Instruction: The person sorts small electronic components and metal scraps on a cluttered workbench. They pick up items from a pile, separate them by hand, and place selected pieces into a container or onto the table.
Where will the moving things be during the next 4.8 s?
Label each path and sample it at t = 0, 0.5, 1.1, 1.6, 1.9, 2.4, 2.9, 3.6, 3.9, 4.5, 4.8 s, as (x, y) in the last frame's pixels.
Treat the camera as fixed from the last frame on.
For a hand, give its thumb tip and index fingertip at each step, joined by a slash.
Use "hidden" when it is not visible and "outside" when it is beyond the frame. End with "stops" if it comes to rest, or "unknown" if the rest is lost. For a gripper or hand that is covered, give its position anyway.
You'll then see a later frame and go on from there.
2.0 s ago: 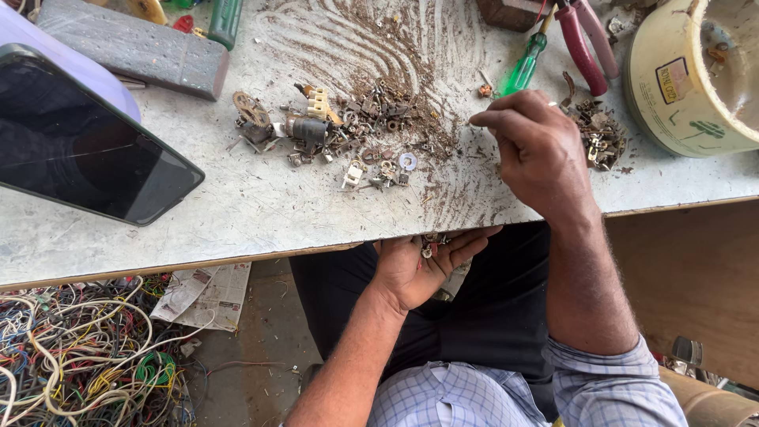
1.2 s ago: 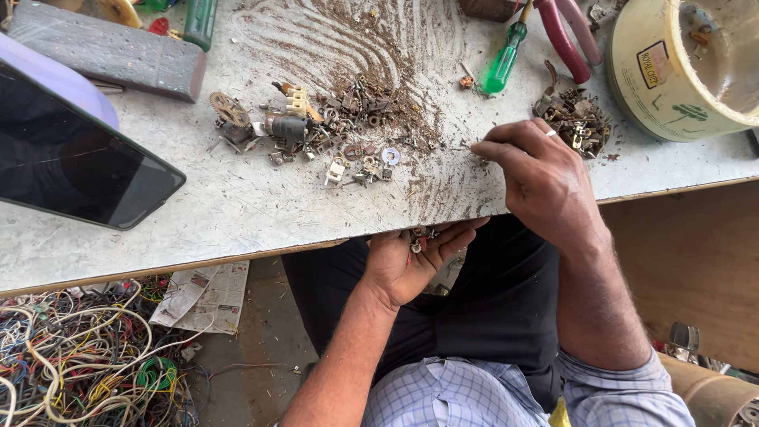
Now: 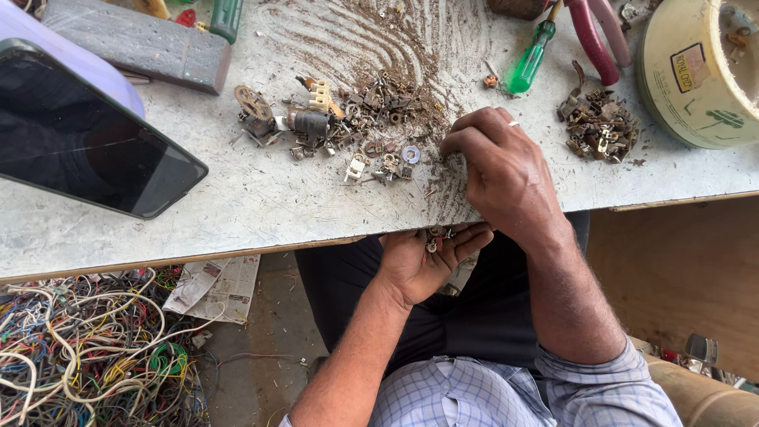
left hand: (416, 193)/(463, 196) (414, 192)/(464, 193) (414, 193)/(457, 193) (417, 195)/(457, 194) (415, 193)/(445, 191) (412, 203)/(438, 204) (413, 195)/(442, 193) (413, 196)/(452, 199) (411, 198)/(451, 199) (417, 195)/(462, 198) (416, 191)/(477, 195)
right hand: (464, 145)/(442, 144) (466, 141)/(446, 138) (474, 165)/(433, 146) (475, 183)/(437, 153) (469, 217)/(437, 179) (461, 237)/(430, 198) (459, 245)/(449, 233) (457, 260)/(440, 239) (452, 253)/(446, 241) (490, 216)/(494, 208) (514, 166)/(516, 162)

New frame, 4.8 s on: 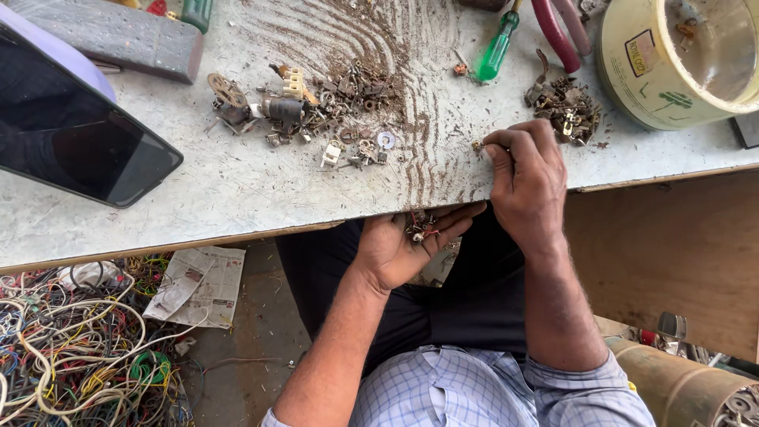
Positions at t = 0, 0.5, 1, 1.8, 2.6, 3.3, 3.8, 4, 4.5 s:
handful of small metal scraps: (420, 227) (423, 225) (421, 225) (421, 226) (421, 228) (417, 229) (410, 228) (404, 227) (402, 227)
left hand: (397, 173)/(457, 178) (397, 177)/(440, 174) (400, 178)/(446, 183) (399, 173)/(457, 179) (398, 175)/(456, 180) (397, 173)/(460, 177) (389, 178)/(447, 182) (382, 177)/(442, 179) (386, 174)/(441, 178)
right hand: (491, 147)/(493, 142) (427, 161)/(422, 152) (455, 146)/(454, 139) (431, 116)/(418, 108) (428, 126)/(425, 118) (491, 143)/(488, 132) (411, 117)/(402, 118) (427, 96)/(424, 96) (422, 83)/(398, 78)

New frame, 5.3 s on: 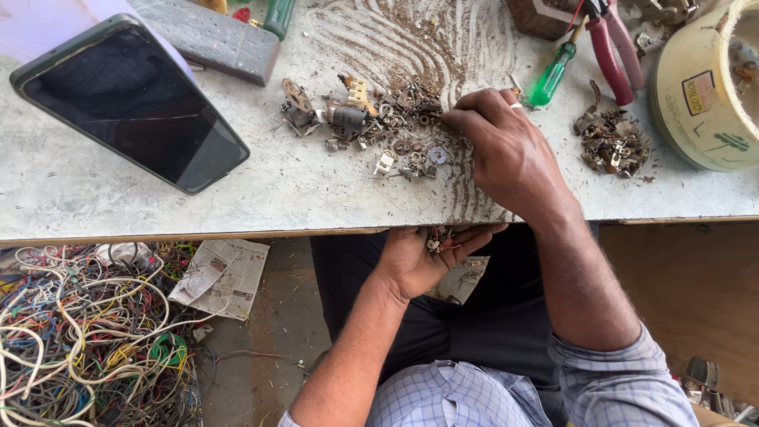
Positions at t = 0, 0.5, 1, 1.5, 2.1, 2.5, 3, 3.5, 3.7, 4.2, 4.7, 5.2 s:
flat silver washer: (436, 155) (436, 155) (436, 155) (436, 155) (436, 155) (436, 155) (436, 155) (436, 155) (436, 155) (436, 155) (435, 178) (447, 177)
left hand: (424, 187)/(478, 195) (425, 189)/(475, 193) (424, 188)/(475, 192) (423, 191)/(472, 195) (423, 188)/(474, 197) (417, 194)/(442, 197) (416, 199)/(449, 200) (421, 190)/(462, 190) (423, 192)/(468, 195) stops
right hand: (486, 141)/(447, 114) (483, 143)/(437, 123) (480, 140)/(446, 133) (481, 152)/(443, 139) (503, 182)/(470, 151) (469, 246)/(445, 204) (481, 213)/(449, 174) (447, 174)/(423, 167) (456, 167)/(431, 152) (452, 174)/(443, 156) (436, 187)/(432, 165) (449, 182)/(451, 167)

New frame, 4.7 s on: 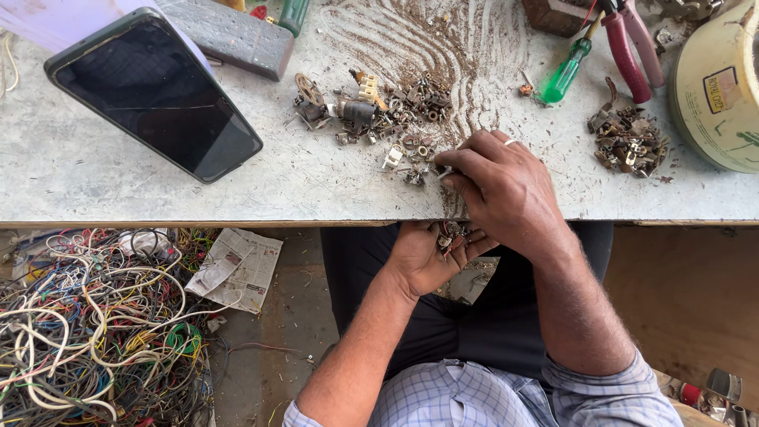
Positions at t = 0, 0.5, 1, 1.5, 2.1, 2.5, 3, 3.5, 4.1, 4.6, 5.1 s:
flat silver washer: (445, 173) (457, 172) (555, 138) (557, 150) (582, 157) (527, 226) (463, 229) (465, 228) (466, 227) hidden hidden
left hand: (430, 185)/(481, 192) (435, 187)/(482, 193) (441, 186)/(494, 193) (442, 185)/(495, 193) (441, 185)/(491, 190) (435, 190)/(478, 191) (433, 193)/(474, 197) (432, 197)/(467, 200) (433, 197)/(467, 200) (447, 205)/(470, 208) (450, 205)/(471, 211)
right hand: (446, 182)/(442, 161) (459, 177)/(462, 162) (547, 140)/(555, 123) (563, 143)/(555, 133) (572, 160)/(583, 140) (522, 223)/(540, 221) (501, 225)/(507, 223) (466, 241)/(476, 232) (473, 239)/(476, 232) (477, 236)/(484, 227) (480, 238)/(482, 225)

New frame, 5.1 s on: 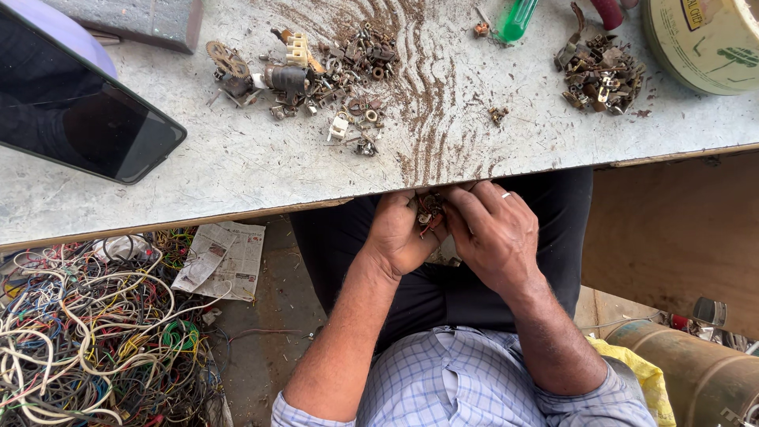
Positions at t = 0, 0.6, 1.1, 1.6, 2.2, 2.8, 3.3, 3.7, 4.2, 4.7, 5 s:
left hand: (417, 173)/(439, 176) (407, 162)/(455, 160) (408, 157)/(459, 157) (406, 155)/(450, 155) (404, 162)/(447, 162) (397, 160)/(435, 161) (395, 161)/(437, 156) (395, 159)/(437, 161) (403, 160)/(451, 161) (405, 157)/(462, 159) (405, 157)/(463, 157)
right hand: (448, 206)/(448, 192) (507, 163)/(519, 161) (532, 114)/(529, 102) (457, 147)/(455, 126) (396, 110)/(390, 101) (426, 201)/(422, 186) (385, 128)/(385, 118) (377, 127)/(378, 115) (432, 138)/(439, 126) (522, 111)/(523, 106) (477, 132)/(478, 113)

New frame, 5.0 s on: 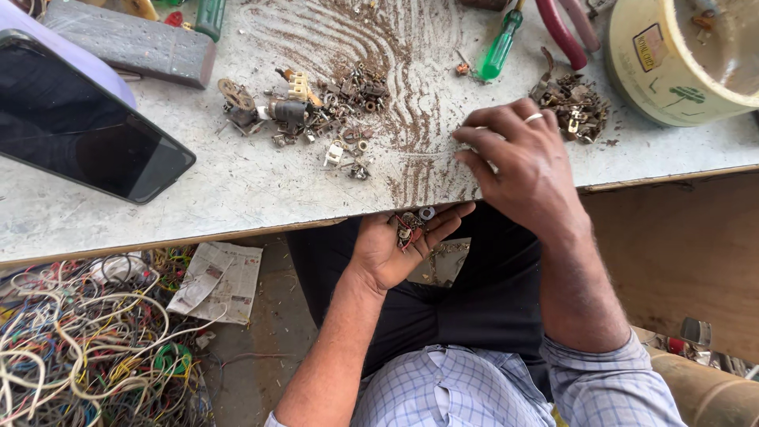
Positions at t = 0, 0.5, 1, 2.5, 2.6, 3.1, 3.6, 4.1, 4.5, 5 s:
handful of small metal scraps: (408, 228) (392, 237) (383, 241) (382, 238) (381, 237) (385, 237) (386, 236) (382, 242) (384, 236) (388, 235)
flat silver washer: (426, 213) (408, 225) (399, 222) (399, 220) (398, 218) (400, 219) (400, 221) (399, 224) (401, 221) (405, 218)
small dark metal component: (359, 172) (359, 172) (359, 172) (359, 172) (359, 172) (359, 172) (359, 172) (408, 177) (523, 131) hidden
left hand: (394, 178)/(448, 179) (387, 208)/(409, 201) (373, 212)/(407, 203) (370, 200)/(415, 190) (370, 200)/(413, 189) (368, 199)/(415, 190) (375, 206)/(387, 201) (371, 208)/(405, 192) (375, 201)/(415, 188) (376, 201)/(416, 191)
right hand: (459, 156)/(460, 139) (386, 177)/(385, 162) (420, 180)/(427, 173) (448, 167)/(454, 168) (453, 166)/(459, 167) (491, 135)/(501, 136) (365, 191)/(371, 167) (411, 176)/(410, 174) (526, 134)/(532, 133) (609, 121)/(607, 124)

